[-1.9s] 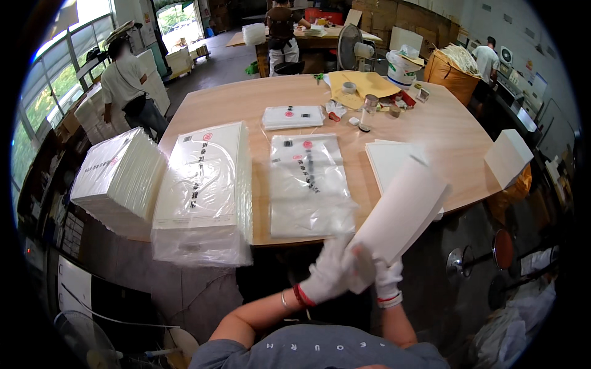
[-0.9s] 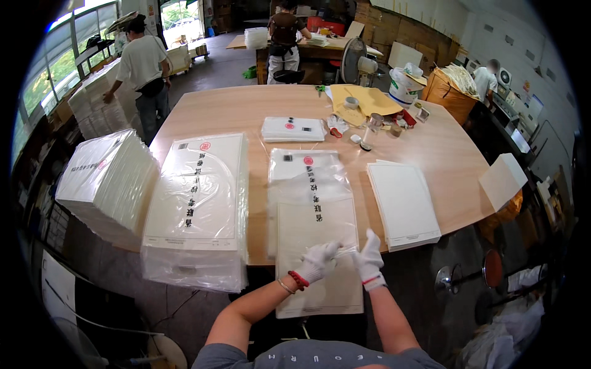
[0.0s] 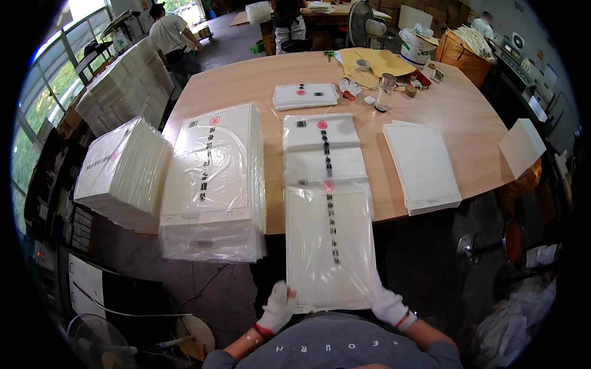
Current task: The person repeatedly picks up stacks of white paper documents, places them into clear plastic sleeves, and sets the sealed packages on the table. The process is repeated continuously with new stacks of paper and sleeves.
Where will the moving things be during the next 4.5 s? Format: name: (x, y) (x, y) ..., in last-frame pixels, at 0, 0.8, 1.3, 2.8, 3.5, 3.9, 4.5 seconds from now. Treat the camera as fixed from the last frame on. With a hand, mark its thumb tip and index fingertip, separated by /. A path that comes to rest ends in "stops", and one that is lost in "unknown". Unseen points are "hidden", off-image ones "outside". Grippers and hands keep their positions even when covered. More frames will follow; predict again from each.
white paper sheets: (330, 249) (332, 249) (202, 164) stops
clear printed plastic sleeve: (330, 242) (331, 255) (201, 173) stops
white paper sheets: (422, 166) (422, 166) (422, 166) (422, 166) (422, 166) (429, 167) (394, 230)
clear printed plastic sleeve: (323, 161) (323, 161) (323, 161) (323, 166) (327, 180) (334, 183) (334, 183)
left hand: (292, 296)/(289, 293) (315, 310)/(313, 312) (157, 230)/(159, 228) (319, 170)/(321, 172) (331, 197)/(327, 174) (364, 235)/(367, 229) (363, 252)/(362, 236)
right hand: (368, 297)/(372, 271) (364, 291)/(354, 281) (242, 242)/(235, 237) (362, 207)/(369, 199) (381, 219)/(387, 207) (413, 196)/(420, 189) (418, 239)/(408, 240)

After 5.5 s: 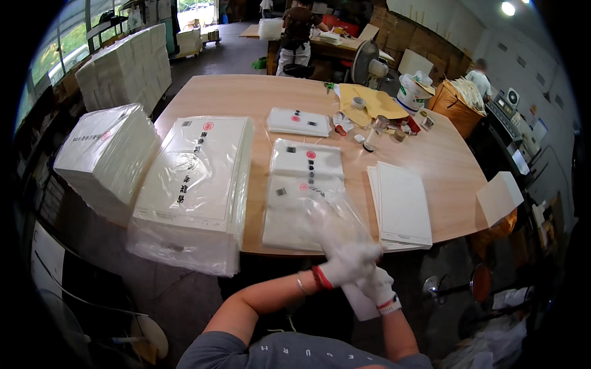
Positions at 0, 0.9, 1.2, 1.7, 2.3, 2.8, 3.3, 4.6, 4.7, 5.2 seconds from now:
white paper sheets: (344, 254) (301, 269) (303, 274) (302, 278) (193, 166) (198, 168) stops
clear printed plastic sleeve: (309, 217) (305, 224) (303, 268) (301, 281) (192, 177) stops
left hand: (366, 256)/(374, 244) (263, 265)/(258, 250) (260, 318)/(259, 313) (268, 330)/(274, 329) (135, 226)/(143, 228) (249, 281)/(251, 279) (306, 220)/(302, 220) (323, 199)/(325, 195) (314, 204)/(316, 200) (325, 219)/(327, 209)
right hand: (357, 277)/(360, 264) (336, 272)/(353, 250) (331, 327)/(344, 305) (364, 333)/(359, 323) (243, 252)/(235, 242) (283, 285)/(278, 283) (318, 288)/(314, 286) (306, 245)/(316, 228) (316, 244)/(322, 233) (299, 230)/(300, 222)

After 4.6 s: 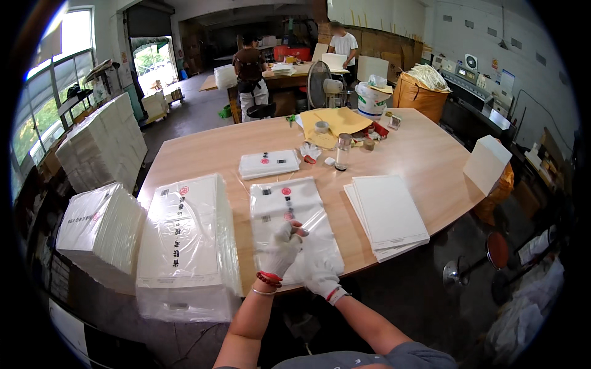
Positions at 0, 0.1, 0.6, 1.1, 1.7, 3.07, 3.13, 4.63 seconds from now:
white paper sheets: (390, 212) (390, 212) (390, 212) (387, 210) (367, 263) (312, 290) (309, 289) (312, 301)
clear printed plastic sleeve: (294, 235) (288, 237) (287, 239) (288, 242) (291, 246) (293, 243) (291, 242) (312, 306)
left hand: (296, 233)/(298, 228) (291, 239)/(293, 235) (303, 250)/(303, 241) (296, 273)/(289, 257) (347, 287)/(349, 279) (328, 292)/(333, 275) (322, 298)/(329, 282) (306, 356)/(305, 354)
right hand: (301, 277)/(306, 258) (308, 274)/(311, 262) (288, 265)/(287, 258) (369, 245)/(378, 229) (368, 292)/(373, 286) (339, 274)/(351, 260) (336, 270)/(344, 256) (350, 337)/(340, 334)

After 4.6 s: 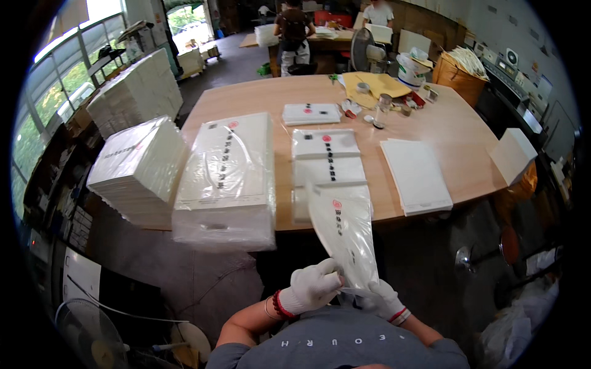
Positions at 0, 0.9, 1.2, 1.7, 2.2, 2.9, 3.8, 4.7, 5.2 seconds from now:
white paper sheets: (345, 235) (227, 161) stops
clear printed plastic sleeve: (345, 240) (226, 168) stops
white paper sheets: (417, 175) (417, 175) (417, 175) (417, 175) (417, 175) (418, 176) (392, 226) (375, 229) (338, 224)
clear printed plastic sleeve: (329, 168) (329, 168) (325, 168) (330, 166) (330, 165) (331, 175) (330, 183) (322, 179) (329, 174)
left hand: (335, 284)/(336, 280) (285, 258)/(285, 256) (334, 206)/(331, 201) (337, 191)/(334, 192) (334, 179)/(333, 178) (333, 203)/(332, 179) (371, 260)/(362, 232) (346, 181)/(350, 178) (350, 219)/(355, 208)
right hand: (371, 282)/(362, 278) (314, 254)/(309, 253) (350, 267)/(346, 267) (343, 206)/(339, 207) (341, 201)/(351, 191) (400, 214)/(411, 196) (406, 241)/(394, 239) (396, 257)/(398, 248) (367, 204)/(381, 191)

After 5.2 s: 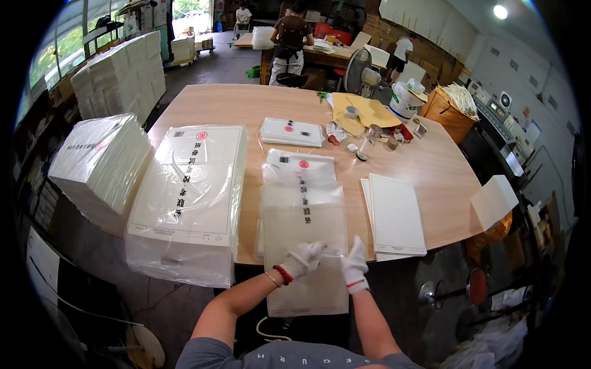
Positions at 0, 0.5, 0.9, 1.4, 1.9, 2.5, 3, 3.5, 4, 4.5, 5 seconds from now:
white paper sheets: (306, 260) (300, 281) (302, 285) (300, 282) (247, 216) (190, 180) stops
clear printed plastic sleeve: (303, 208) (303, 216) (302, 263) (299, 288) (246, 226) (188, 187) stops
white paper sheets: (397, 214) (397, 214) (397, 214) (397, 214) (397, 214) (397, 214) (397, 214) (397, 214) (397, 214) (398, 218) (393, 232)
clear printed plastic sleeve: hidden hidden (308, 198) (308, 198) (308, 198) (308, 198) (302, 203) (306, 200) (304, 204) (304, 217) (305, 218)
left hand: (319, 260)/(327, 249) (267, 255)/(266, 242) (259, 307)/(258, 302) (252, 340)/(258, 339) (196, 317)/(205, 315) (211, 286)/(215, 285) (305, 232)/(300, 228) (293, 208)/(294, 213) (315, 215)/(312, 201) (302, 241)/(305, 217) (355, 267)/(360, 267)
right hand: (340, 246)/(357, 235) (339, 264)/(350, 243) (336, 322)/(347, 298) (350, 351)/(343, 340) (297, 277)/(285, 262) (272, 289)/(265, 287) (319, 302)/(313, 300) (313, 243)/(318, 236) (291, 240)/(292, 234) (372, 247)/(387, 231) (379, 260)/(379, 260)

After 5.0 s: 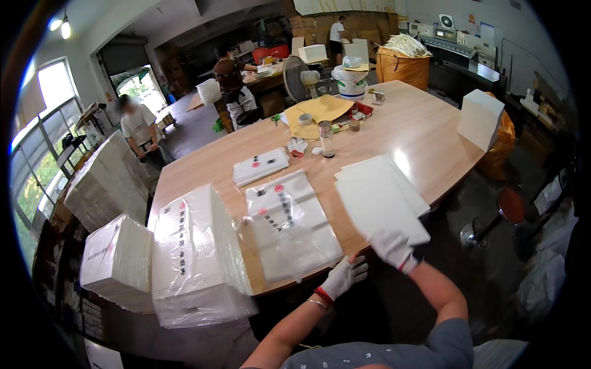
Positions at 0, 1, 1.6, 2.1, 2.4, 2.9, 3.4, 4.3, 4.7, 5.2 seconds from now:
white paper sheets: (380, 208) (379, 232) (317, 275) (317, 292) (312, 293) (308, 294) (310, 285) (187, 247) stops
clear printed plastic sleeve: (288, 235) (274, 235) (289, 225) (297, 240) (301, 263) (310, 297) (312, 289) (188, 253) stops
left hand: (354, 257)/(362, 254) (293, 246)/(286, 234) (323, 266)/(323, 253) (275, 285)/(267, 275) (277, 315)/(272, 311) (291, 359)/(293, 351) (301, 340)/(301, 339) (251, 324)/(249, 320) (304, 251)/(301, 248) (298, 239)/(295, 241)
right hand: (374, 240)/(376, 240) (379, 275)/(378, 263) (341, 255)/(349, 237) (343, 263)/(345, 239) (344, 290)/(351, 264) (363, 335)/(364, 322) (362, 318)/(357, 315) (285, 316)/(282, 318) (337, 307)/(334, 307) (303, 241)/(302, 242)

